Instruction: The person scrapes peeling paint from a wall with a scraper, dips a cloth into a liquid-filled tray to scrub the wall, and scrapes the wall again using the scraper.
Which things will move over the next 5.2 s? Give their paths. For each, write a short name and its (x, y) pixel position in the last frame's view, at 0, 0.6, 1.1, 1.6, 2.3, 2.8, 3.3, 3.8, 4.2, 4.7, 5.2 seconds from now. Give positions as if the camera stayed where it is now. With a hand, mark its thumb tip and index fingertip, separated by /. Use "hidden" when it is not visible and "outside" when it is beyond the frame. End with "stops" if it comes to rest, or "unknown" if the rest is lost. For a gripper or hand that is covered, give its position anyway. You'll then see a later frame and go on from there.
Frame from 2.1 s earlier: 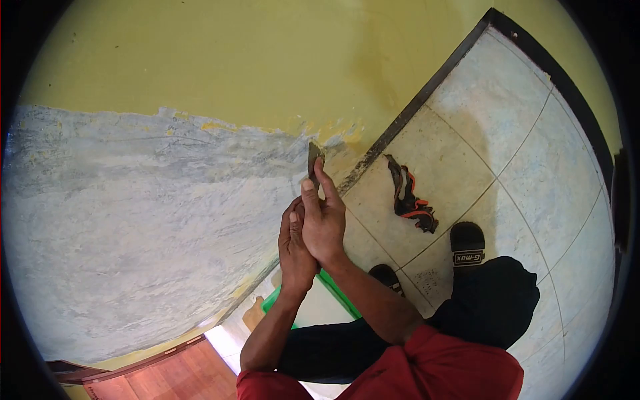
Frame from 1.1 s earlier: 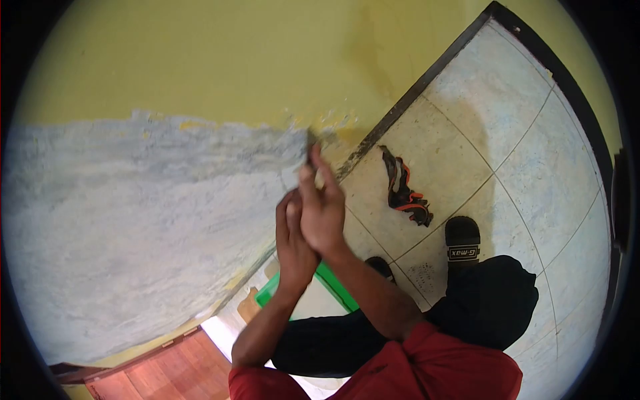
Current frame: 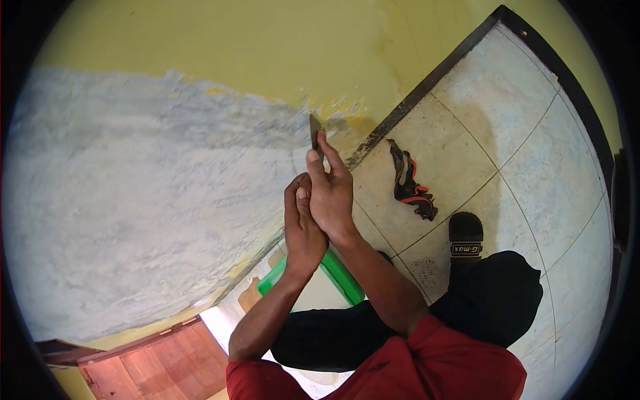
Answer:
metal paint scraper: (314, 141) (300, 154) (337, 123) (329, 134) (315, 160) (311, 162) (323, 142) (309, 152) (317, 149) (304, 159) (313, 146)
left hand: (297, 190)/(303, 175) (284, 204)/(300, 191) (311, 168)/(318, 159) (318, 190)/(322, 177) (306, 188)/(312, 189) (300, 187)/(316, 199) (315, 174)/(324, 190) (309, 183)/(320, 200) (316, 179)/(325, 184) (306, 188)/(310, 177) (315, 185)/(317, 177)
right hand: (307, 156)/(311, 140) (293, 170)/(301, 151) (328, 135)/(334, 127) (325, 144)/(331, 131) (316, 171)/(324, 150) (317, 165)/(297, 182) (328, 144)/(316, 171) (316, 149)/(304, 181) (326, 141)/(317, 173) (310, 150)/(304, 185) (319, 140)/(312, 176)

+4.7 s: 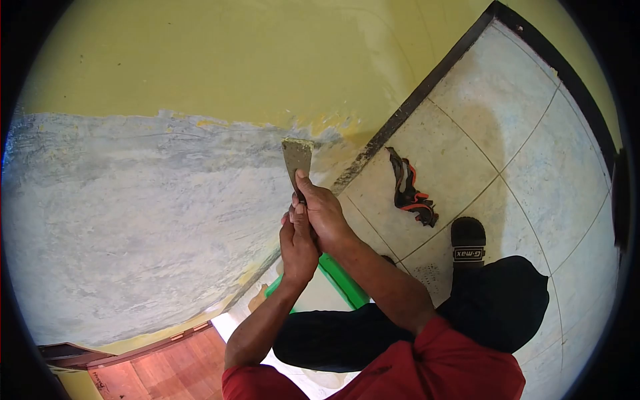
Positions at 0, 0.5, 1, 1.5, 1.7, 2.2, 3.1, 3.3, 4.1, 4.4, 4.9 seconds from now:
metal paint scraper: (297, 175) (305, 162) (306, 166) (293, 188) (293, 186) (296, 177) (311, 169) (300, 175) (305, 174) stops
left hand: (300, 202)/(306, 191) (308, 199)/(312, 191) (312, 198)/(312, 187) (295, 215)/(300, 207) (293, 214)/(303, 209) (293, 202)/(306, 218) (307, 194)/(316, 203) (301, 204)/(305, 198) (310, 198)/(320, 202) (305, 203)/(314, 202) (306, 196)/(314, 194)
right hand: (302, 167)/(298, 200) (311, 157)/(305, 191) (312, 161)/(306, 194) (298, 181)/(293, 212) (300, 183)/(295, 213) (304, 164)/(293, 186) (316, 151)/(309, 182) (308, 160)/(300, 195) (310, 159)/(304, 189) (312, 158)/(304, 192) (315, 153)/(308, 182)

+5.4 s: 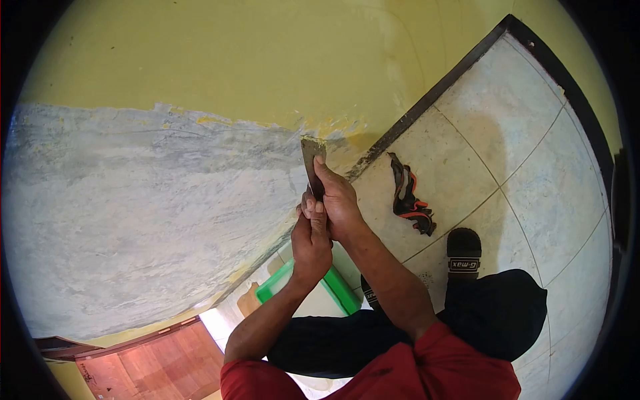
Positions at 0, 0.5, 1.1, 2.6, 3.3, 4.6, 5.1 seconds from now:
metal paint scraper: (314, 176) (328, 163) (314, 175) (320, 228) (300, 272) (324, 264) (326, 270)
dark gray cloth with orange trim: (408, 199) (408, 199) (408, 199) (405, 186) (325, 144) (211, 142) (355, 138)
left hand: (318, 205)/(328, 209) (330, 193)/(337, 198) (316, 202)/(321, 203) (309, 244)/(311, 250) (303, 277)/(300, 278) (317, 276)/(312, 273) (316, 279)/(312, 274)
right hand: (323, 157)/(315, 184) (336, 143)/(329, 176) (323, 156)/(313, 185) (395, 207)/(403, 190) (317, 163)/(334, 128) (206, 175)/(200, 145) (334, 146)/(342, 132)

